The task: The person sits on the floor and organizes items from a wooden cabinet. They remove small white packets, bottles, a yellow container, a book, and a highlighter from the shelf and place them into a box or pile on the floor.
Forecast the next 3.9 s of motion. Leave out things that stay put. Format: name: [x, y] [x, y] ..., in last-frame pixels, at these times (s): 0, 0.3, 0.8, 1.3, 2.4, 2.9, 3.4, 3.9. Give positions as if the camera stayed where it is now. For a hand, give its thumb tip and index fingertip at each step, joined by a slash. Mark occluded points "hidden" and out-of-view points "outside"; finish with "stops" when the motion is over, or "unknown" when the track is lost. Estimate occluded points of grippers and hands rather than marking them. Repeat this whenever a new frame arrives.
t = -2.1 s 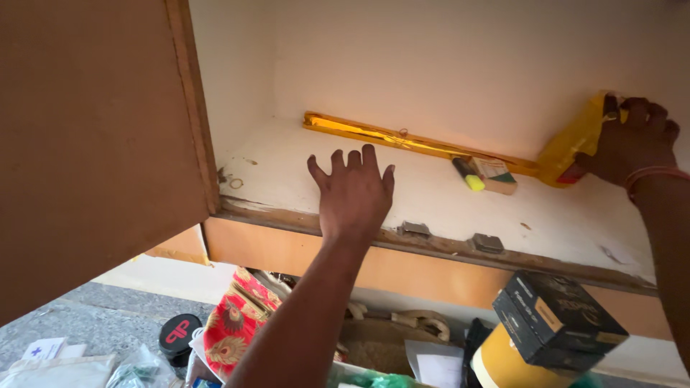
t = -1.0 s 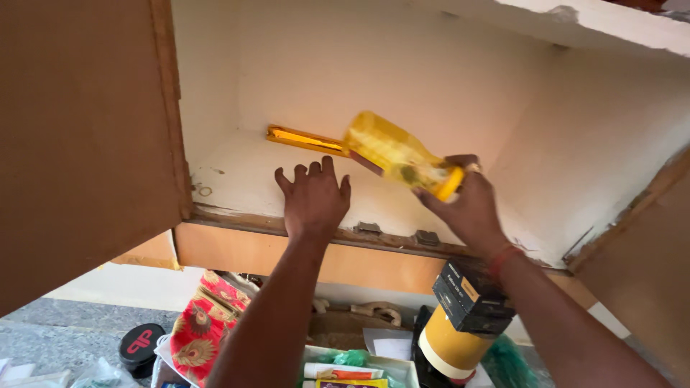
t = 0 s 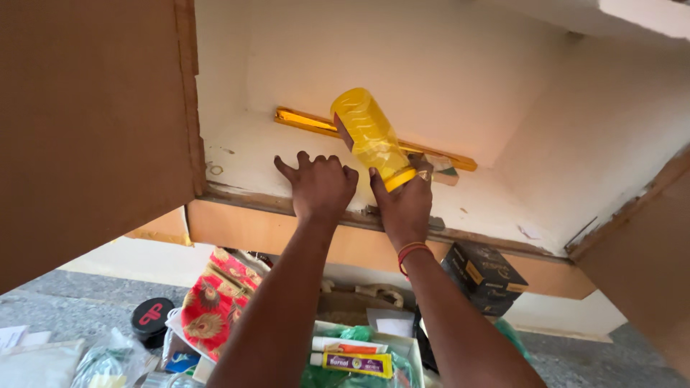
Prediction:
yellow plastic jar with lid: [371, 139] [368, 144] [369, 143] [367, 144] [363, 154] [366, 163] [487, 286] outside
left hand: [344, 171]/[329, 180] [345, 176]/[331, 186] [351, 181]/[329, 173] [353, 190]/[324, 161] [340, 229]/[320, 190] [338, 231]/[316, 190] [353, 236]/[313, 188] outside/[397, 302]
right hand: [371, 172]/[404, 166] [369, 173]/[408, 164] [368, 175]/[406, 164] [366, 175]/[404, 160] [364, 184]/[403, 169] [371, 201]/[411, 184] [506, 356]/[579, 315] outside

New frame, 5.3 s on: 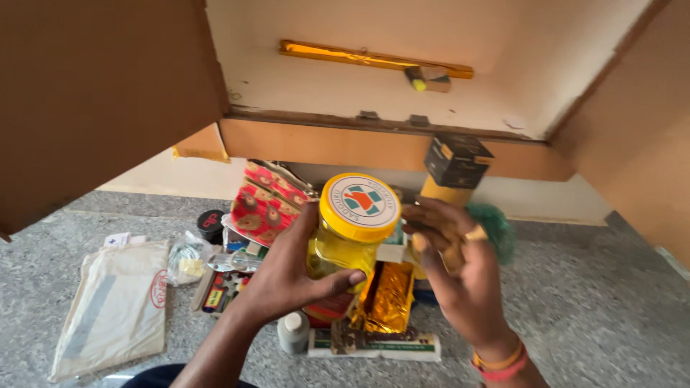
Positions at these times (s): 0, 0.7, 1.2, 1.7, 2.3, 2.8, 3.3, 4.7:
yellow plastic jar with lid: [347, 246] [365, 292] [403, 323] [482, 311] [473, 309] [451, 307] [449, 307] [452, 316]
left hand: [359, 278]/[333, 213] [386, 304]/[346, 232] [416, 331]/[403, 258] [475, 323]/[458, 270] [475, 294]/[475, 248] [448, 307]/[457, 275] [435, 302]/[448, 279] [446, 315]/[454, 258]
right hand: [419, 245]/[423, 203] [367, 317]/[396, 225] [394, 330]/[435, 258] [476, 309]/[507, 258] [459, 313]/[471, 272] [439, 316]/[451, 279] [436, 314]/[450, 277] [446, 322]/[460, 290]

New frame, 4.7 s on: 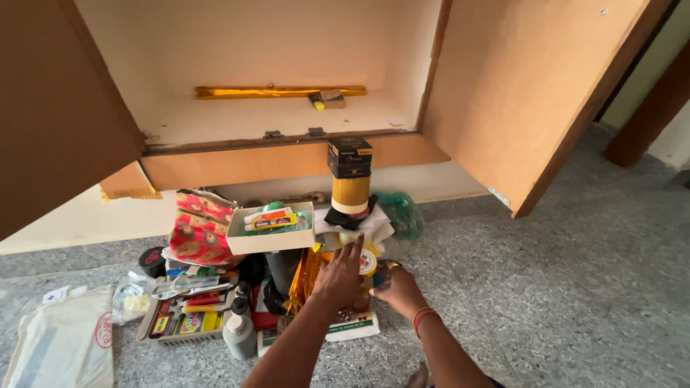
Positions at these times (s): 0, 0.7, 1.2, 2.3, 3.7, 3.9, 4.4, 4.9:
small Dictionary of Science book: [332, 99] [332, 99] [332, 99] [332, 99] [335, 96] [338, 97] [343, 98] [346, 103]
left hand: [362, 281]/[359, 233] [344, 302]/[350, 260] [310, 251]/[314, 221] [247, 98]/[232, 91] [249, 108]/[234, 105] [249, 108]/[234, 104] [249, 110]/[233, 101] [251, 113]/[234, 98]
right hand: [370, 291]/[378, 263] [378, 284]/[385, 262] [390, 276]/[392, 260] unknown

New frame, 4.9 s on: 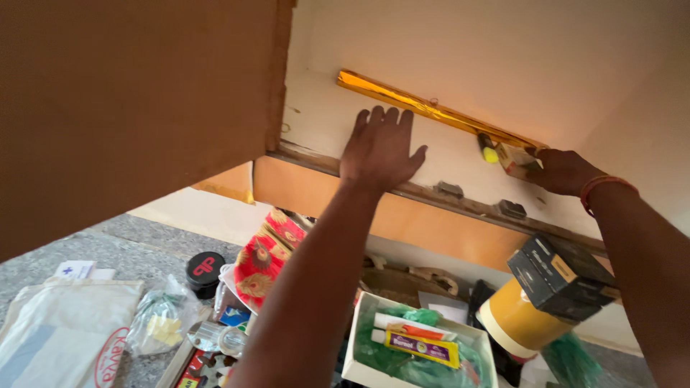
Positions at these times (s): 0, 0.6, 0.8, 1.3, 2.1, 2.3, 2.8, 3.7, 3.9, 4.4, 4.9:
small Dictionary of Science book: [519, 162] [509, 157] [511, 153] [526, 152] [623, 179] [649, 269] outside outside outside outside outside
left hand: [422, 150]/[403, 118] [413, 151]/[396, 122] [413, 150]/[397, 117] [412, 144]/[398, 123] [402, 147]/[394, 143] [405, 157]/[398, 128] [521, 318]/[502, 270] outside outside/[471, 385] outside outside
right hand: [526, 174]/[533, 165] [505, 172]/[526, 170] [510, 167]/[526, 157] [532, 166]/[542, 148] [624, 223]/[648, 179] [653, 323]/outside outside outside outside outside outside

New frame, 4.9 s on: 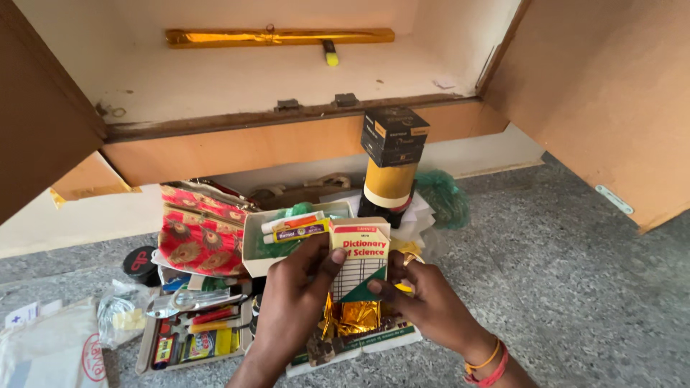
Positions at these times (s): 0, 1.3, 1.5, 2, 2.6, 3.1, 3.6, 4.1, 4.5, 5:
small Dictionary of Science book: [359, 262] [412, 249] [408, 256] stops
left hand: [340, 254]/[338, 244] [392, 307]/[391, 268] [397, 311]/[391, 276] [404, 321]/[394, 281] [407, 320]/[392, 279] [409, 319]/[391, 279] [408, 316]/[389, 276] [408, 315]/[391, 274] [390, 300]/[392, 266] [329, 234]/[329, 212]
right hand: [372, 286]/[366, 272] [427, 263]/[425, 265] [423, 267]/[421, 272] [420, 267]/[430, 271] [419, 269]/[431, 266] [420, 269]/[432, 265] [427, 263]/[434, 266] [445, 255]/[445, 255] [456, 239]/[450, 232] [458, 212]/[458, 198]

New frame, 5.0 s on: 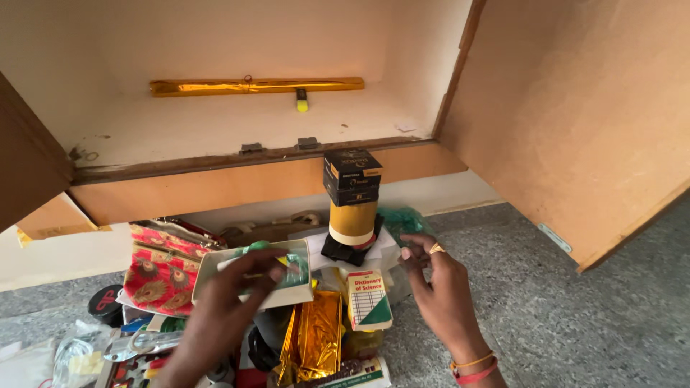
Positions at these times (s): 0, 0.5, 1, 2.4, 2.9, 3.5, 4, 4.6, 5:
left hand: [273, 278]/[278, 256] [207, 148]/[197, 126] [200, 119]/[163, 120] [208, 119]/[176, 121] stops
right hand: [403, 255]/[405, 241] [369, 261]/[370, 248] [337, 279]/[337, 265] [248, 271]/[249, 231] [242, 271]/[252, 232] [263, 188]/[270, 167] [282, 120]/[305, 103] [283, 116]/[299, 111] [283, 108]/[290, 90]

